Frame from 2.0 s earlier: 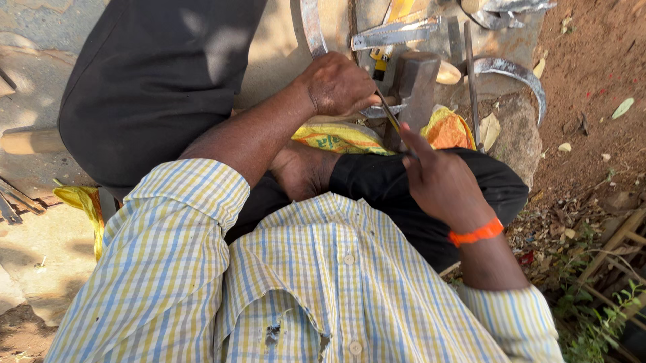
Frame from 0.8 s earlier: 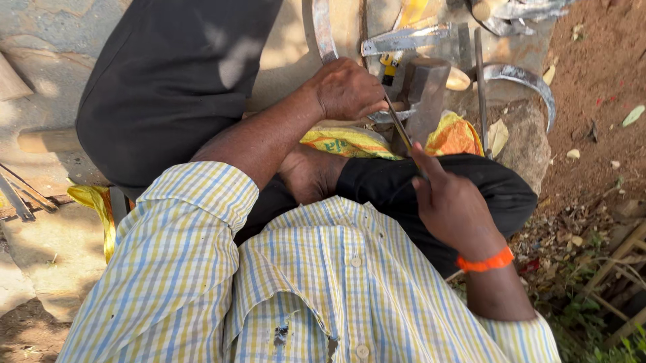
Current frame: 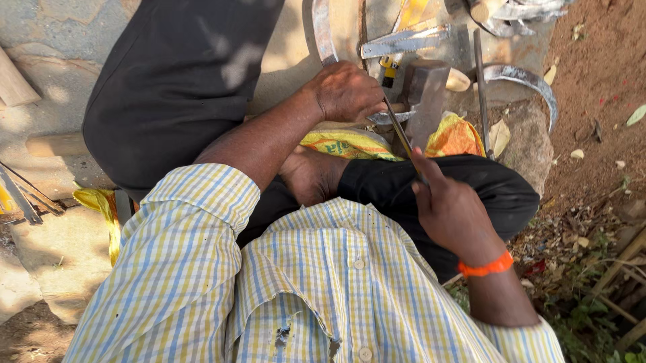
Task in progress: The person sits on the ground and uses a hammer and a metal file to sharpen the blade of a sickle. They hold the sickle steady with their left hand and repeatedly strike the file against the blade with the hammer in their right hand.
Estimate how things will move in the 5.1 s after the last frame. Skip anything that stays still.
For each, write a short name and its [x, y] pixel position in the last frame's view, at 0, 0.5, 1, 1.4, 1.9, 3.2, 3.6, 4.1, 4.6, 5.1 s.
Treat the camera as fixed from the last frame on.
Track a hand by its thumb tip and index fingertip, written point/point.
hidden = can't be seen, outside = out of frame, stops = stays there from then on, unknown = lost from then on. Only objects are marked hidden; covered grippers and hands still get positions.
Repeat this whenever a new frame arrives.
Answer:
metal file with yellow marking and wooden handle: [406, 143] [383, 102] [385, 98] [380, 95] [410, 77] [467, 99] [444, 96] [440, 96] [466, 87] [458, 114]
curved sickle with wooden handle: [325, 44] [318, 43] [324, 38] [323, 40] [314, 32] [353, 82] stops
left hand: [384, 110]/[371, 104] [381, 106]/[366, 97] [380, 110]/[367, 100] [378, 111]/[365, 100] [366, 98]/[357, 89] outside outside outside [352, 53]/[338, 25] [326, 44]/[324, 29]
right hand: [417, 189]/[417, 150] [398, 158]/[401, 123] [390, 142]/[396, 103] [387, 143]/[393, 106] [410, 125]/[428, 86] [448, 130]/[472, 101] [429, 138]/[455, 102] [428, 139]/[452, 101] [441, 132]/[474, 101] [439, 163]/[455, 133]

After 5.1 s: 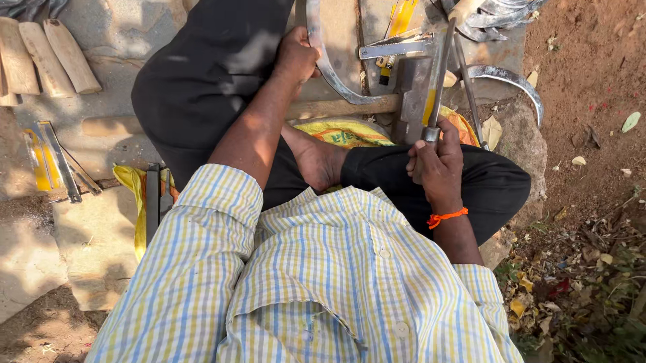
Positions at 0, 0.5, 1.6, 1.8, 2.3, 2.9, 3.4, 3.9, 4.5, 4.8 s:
metal file with yellow marking and wooden handle: [432, 99] [388, 126] [371, 111] [381, 105] [386, 137] [385, 141] [379, 143] [364, 117] [368, 119] [357, 93]
curved sickle with wooden handle: [320, 55] [320, 55] [323, 12] [320, 10] [336, 15] [319, 43] [323, 37] [323, 41] [325, 35] [325, 36]
left hand: [319, 54]/[318, 42] [330, 68]/[320, 50] [349, 96]/[333, 89] [348, 89]/[333, 82] [347, 83]/[338, 76] [351, 110]/[334, 105] [354, 110]/[340, 102] stops
right hand: [419, 143]/[433, 117] [396, 161]/[401, 128] [368, 136]/[384, 98] [374, 150]/[384, 117] [382, 177]/[387, 148] [390, 176]/[394, 138] [384, 170]/[385, 132] [368, 148]/[371, 114] [370, 156]/[375, 118] [365, 143]/[371, 107]

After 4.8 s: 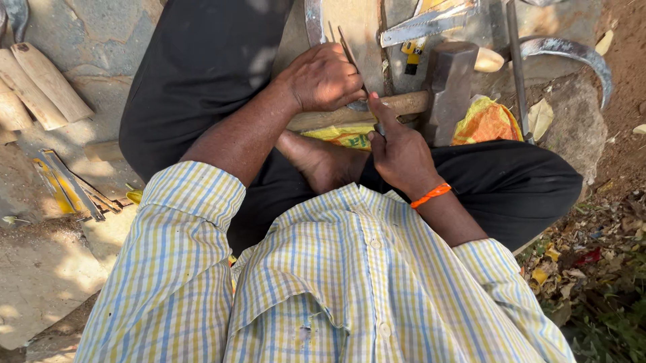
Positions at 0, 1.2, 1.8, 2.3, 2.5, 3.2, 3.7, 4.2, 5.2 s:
metal file with yellow marking and wooden handle: [365, 91] [400, 147] [370, 93] [384, 115] [394, 141] [392, 151] [388, 139] [369, 107] [381, 149]
right hand: [377, 152]/[383, 108] [411, 182]/[407, 135] [377, 137]/[378, 91] [391, 159]/[392, 112] [396, 169]/[396, 126] [397, 186]/[399, 141] [391, 177]/[392, 135] [382, 156]/[384, 115] [382, 179]/[386, 132]

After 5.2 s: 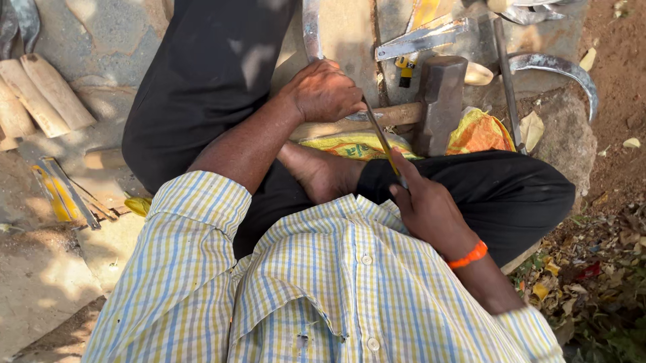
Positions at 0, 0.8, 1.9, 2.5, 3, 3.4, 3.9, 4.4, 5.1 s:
metal file with yellow marking and wooden handle: [390, 156] [386, 155] [395, 139] [390, 139] [367, 102] [372, 111] [357, 91] [379, 132] [373, 109]
right hand: [391, 185]/[394, 139] [390, 189]/[394, 146] [409, 175]/[405, 134] [398, 173]/[392, 128] [381, 147]/[377, 104] [385, 151]/[383, 113] [365, 135]/[365, 93] [384, 169]/[386, 125] [387, 148]/[383, 109]

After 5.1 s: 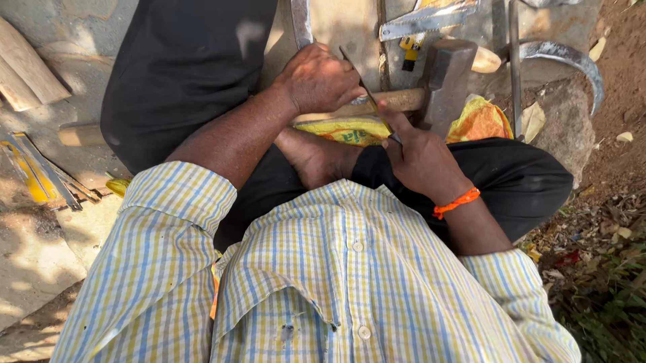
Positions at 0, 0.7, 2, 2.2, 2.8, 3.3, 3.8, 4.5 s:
metal file with yellow marking and wooden handle: [374, 102] [392, 137] [365, 86] [388, 83] [432, 61] [506, 90] [551, 110] [507, 87]
curved sickle with wooden handle: [302, 28] [307, 25] [300, 20] outside [292, 19] outside outside outside
left hand: [366, 95]/[345, 86] [364, 94]/[349, 86] [358, 90]/[342, 81] [356, 77]/[349, 63] outside [376, 83]/[389, 32] [403, 84]/[437, 53] [394, 118]/[417, 105]
right hand: [387, 143]/[385, 103] [396, 171]/[395, 128] [375, 131]/[375, 89] [388, 129]/[401, 86] [420, 103]/[422, 73] [482, 120]/[483, 96] [523, 133]/[518, 117] [491, 111]/[483, 102]

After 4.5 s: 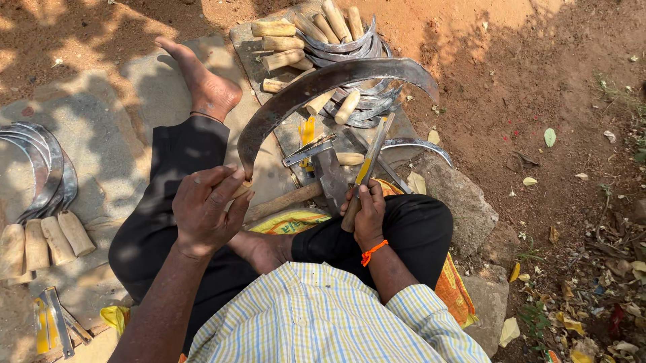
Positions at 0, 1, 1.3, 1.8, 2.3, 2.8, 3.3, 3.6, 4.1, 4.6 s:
metal file with yellow marking and wooden handle: [364, 169] [320, 198] [296, 205] [290, 207] [285, 243] [291, 222] [285, 222] [291, 213] [271, 203] [273, 231]
curved sickle with wooden handle: [301, 91] [233, 235] [226, 245] [228, 243] [229, 248] [233, 249] [237, 247] [235, 247] [241, 259] [235, 252]
left hand: [253, 191]/[241, 173] [229, 325]/[218, 292] [230, 335]/[221, 300] [234, 332]/[223, 296] [229, 333]/[223, 294] [231, 332]/[228, 295] [232, 324]/[231, 289] [234, 328]/[232, 291] [180, 296]/[197, 289] [185, 291]/[196, 281]
right hand: [363, 186]/[359, 184] [332, 213]/[336, 180] [307, 209]/[300, 185] [301, 215]/[297, 189] [301, 250]/[291, 222] [309, 230]/[297, 209] [298, 229]/[286, 206] [299, 225]/[289, 204] [294, 217]/[281, 196] [287, 244]/[277, 234]

